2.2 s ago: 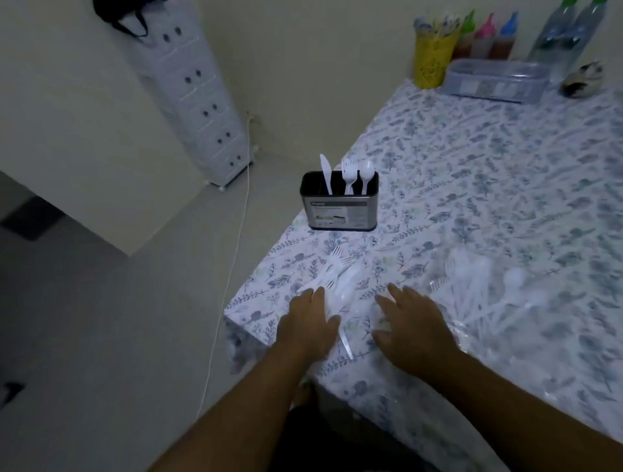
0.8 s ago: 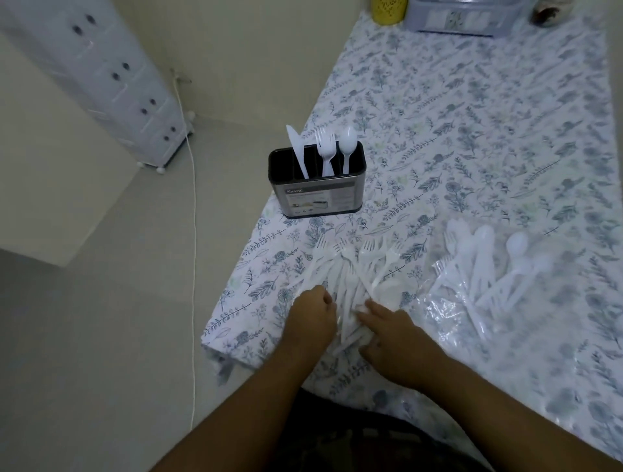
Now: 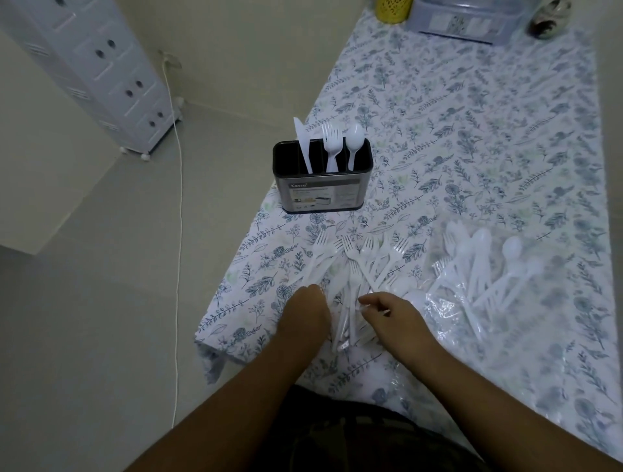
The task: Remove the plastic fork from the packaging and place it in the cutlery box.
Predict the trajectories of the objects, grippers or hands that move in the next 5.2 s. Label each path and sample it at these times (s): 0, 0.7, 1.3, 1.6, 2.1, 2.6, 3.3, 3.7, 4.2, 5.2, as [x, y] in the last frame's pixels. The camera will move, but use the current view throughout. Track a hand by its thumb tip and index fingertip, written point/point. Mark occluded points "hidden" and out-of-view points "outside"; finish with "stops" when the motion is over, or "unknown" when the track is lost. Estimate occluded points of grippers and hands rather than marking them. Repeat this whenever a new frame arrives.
bunch of white plastic knives: [346, 297] [349, 304] [363, 306] [365, 315] [376, 316] [388, 319] [384, 317] [381, 309] [389, 313] [391, 314]
left hand: [319, 294]/[319, 300] [342, 307]/[336, 314] [365, 310]/[365, 308] [357, 319]/[371, 316] [338, 316]/[337, 310] [320, 311]/[320, 307] [312, 306]/[311, 312] [345, 307]/[349, 313] [330, 305]/[323, 304] [333, 313]/[323, 310]
right hand: [366, 305]/[358, 299] [361, 304]/[354, 302] [356, 306]/[364, 301] [359, 313]/[363, 306] [365, 316]/[361, 314] [373, 303]/[369, 308] [371, 308]/[363, 305] [368, 294]/[363, 297] [376, 303]/[366, 296] [380, 306]/[369, 302]

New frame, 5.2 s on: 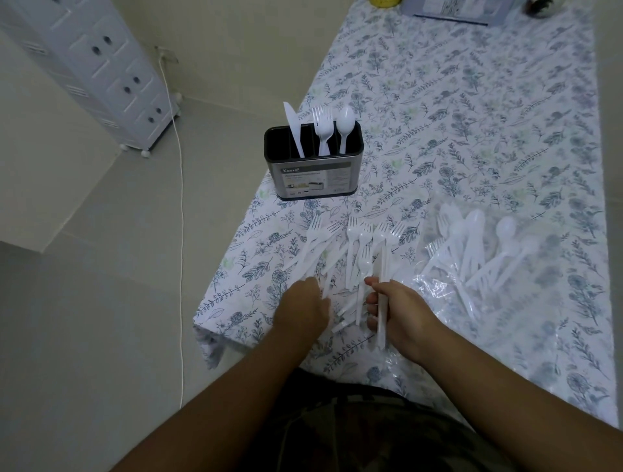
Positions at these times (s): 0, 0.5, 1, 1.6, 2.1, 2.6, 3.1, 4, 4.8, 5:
bunch of white plastic knives: [384, 295] [362, 293] [378, 300] [376, 302] [385, 260] [400, 291] [426, 307] [417, 310] [411, 305] [412, 305]
left hand: [327, 295]/[317, 293] [357, 303]/[357, 310] [302, 300]/[304, 302] [320, 276]/[316, 270] [295, 250]/[296, 251] [368, 240]/[367, 233] [335, 273]/[334, 254] [372, 297]/[357, 280] [343, 280]/[314, 250] [369, 295]/[344, 255]
right hand: [373, 287]/[362, 284] [354, 285]/[345, 293] [359, 285]/[365, 292] [362, 287]/[356, 294] [372, 254]/[363, 253] [385, 280]/[379, 280] [413, 295]/[412, 290] [398, 299]/[406, 293] [399, 296]/[389, 289] [402, 291]/[394, 285]

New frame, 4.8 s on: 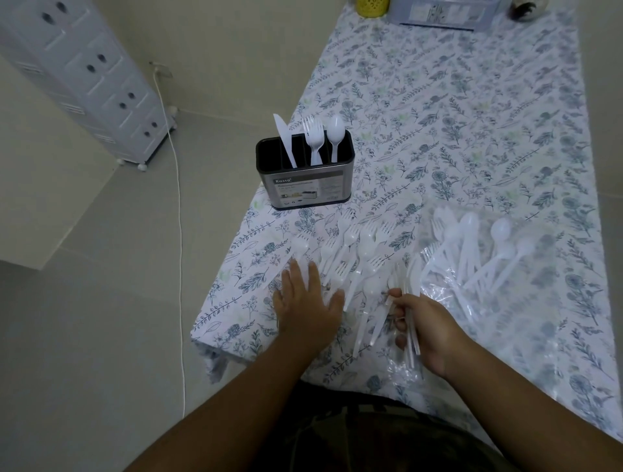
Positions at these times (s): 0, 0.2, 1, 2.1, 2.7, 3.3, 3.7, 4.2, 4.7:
bunch of white plastic knives: [409, 311] [409, 312] [391, 254] [354, 239] [312, 191] [287, 117] [291, 142] [295, 147] [295, 147]
left hand: [339, 288]/[310, 259] [366, 302]/[340, 263] [343, 247]/[363, 248] [352, 245]/[353, 232] [310, 197]/[307, 186] [279, 124]/[277, 115] [283, 152]/[282, 148] [289, 261]/[281, 254] [344, 286]/[342, 291]
right hand: [396, 303]/[385, 295] [399, 297]/[390, 291] [373, 255]/[372, 237] [360, 235]/[345, 247] [317, 190]/[310, 204] [290, 113]/[282, 125] [299, 141]/[306, 163] [336, 224]/[333, 222] [348, 270]/[353, 284]

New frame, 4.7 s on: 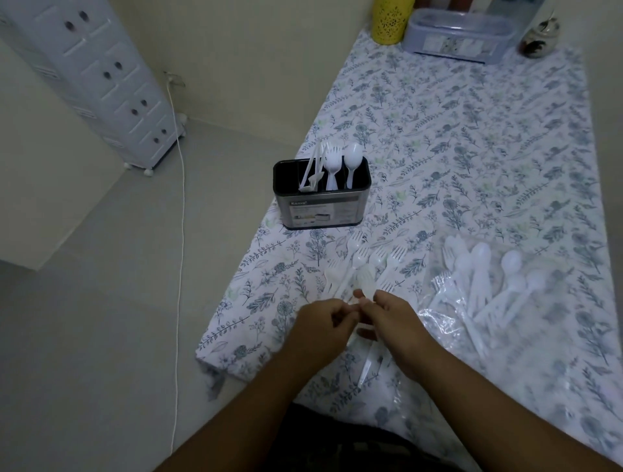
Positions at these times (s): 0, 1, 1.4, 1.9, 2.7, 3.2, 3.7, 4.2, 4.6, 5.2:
bunch of white plastic forks: [366, 300] [387, 311] [400, 322] [400, 320] [399, 313] [391, 314] [397, 323] [392, 316] [394, 321] [390, 325]
left hand: [357, 313]/[354, 318] [379, 320]/[383, 318] [345, 290]/[333, 281] [347, 289]/[346, 287] [389, 323]/[384, 321] [390, 331]/[383, 326] [340, 285]/[337, 277] [380, 333]/[388, 321] [345, 330]/[339, 322] [376, 328]/[377, 317]
right hand: [361, 298]/[365, 313] [374, 297]/[370, 308] [392, 309]/[380, 318] [396, 307]/[383, 308] [397, 299]/[383, 301] [386, 303]/[376, 313] [389, 314]/[382, 319] [392, 304]/[381, 303] [389, 316]/[383, 319] [385, 319]/[377, 324]

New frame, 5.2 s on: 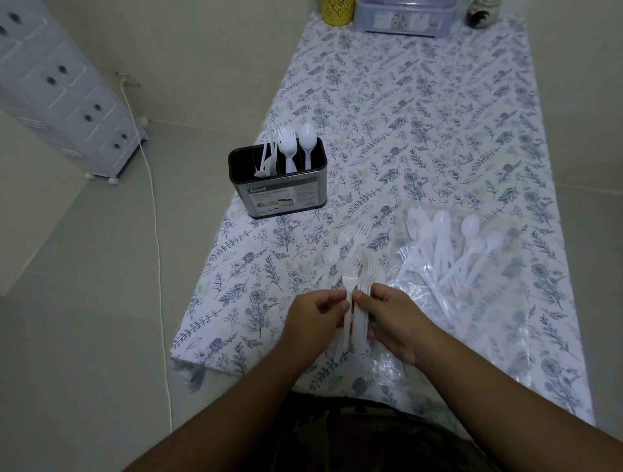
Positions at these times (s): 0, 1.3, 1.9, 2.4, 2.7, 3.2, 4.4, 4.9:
bunch of white plastic forks: [361, 300] [378, 307] [375, 299] [382, 301] [386, 300] [381, 300] [381, 294] [368, 295]
left hand: [345, 303]/[345, 293] [341, 301]/[339, 294] [360, 302]/[365, 293] [340, 274]/[339, 268] [344, 286]/[349, 275] [353, 300]/[358, 294] [337, 288]/[343, 281] [348, 294]/[351, 286]
right hand: [352, 293]/[346, 299] [370, 304]/[365, 304] [370, 296]/[361, 289] [371, 302]/[366, 295] [376, 293]/[372, 291] [371, 298]/[367, 293] [370, 291]/[366, 286] [358, 297]/[353, 285]

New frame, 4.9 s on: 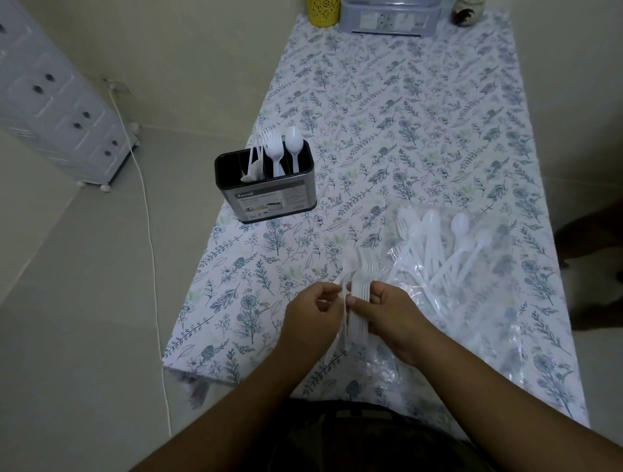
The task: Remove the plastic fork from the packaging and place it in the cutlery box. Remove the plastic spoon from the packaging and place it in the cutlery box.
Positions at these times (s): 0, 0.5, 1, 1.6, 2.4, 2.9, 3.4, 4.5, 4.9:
bunch of white plastic forks: [359, 297] [348, 292] [338, 282] [286, 137] [272, 152] stops
bunch of white plastic spoons: [317, 270] [317, 270] [317, 270] [317, 270] [317, 270] [337, 279] [390, 310] [403, 331] [394, 325]
white plastic spoon: hidden hidden hidden [360, 308] [360, 308] [360, 308] [360, 308] [358, 298] [339, 293]
left hand: [339, 297]/[342, 289] [354, 290]/[341, 273] [340, 284]/[330, 274] [277, 136]/[278, 117] [266, 157]/[260, 138] [333, 294]/[326, 292] [352, 323]/[342, 322] [360, 311]/[355, 310] [325, 314]/[334, 298]
right hand: [349, 300]/[344, 288] [354, 295]/[349, 310] [341, 285]/[331, 301] [287, 141]/[277, 134] [295, 161]/[297, 159] [380, 269]/[371, 264] [391, 294]/[383, 296] [399, 313]/[389, 308] [384, 320]/[379, 297]

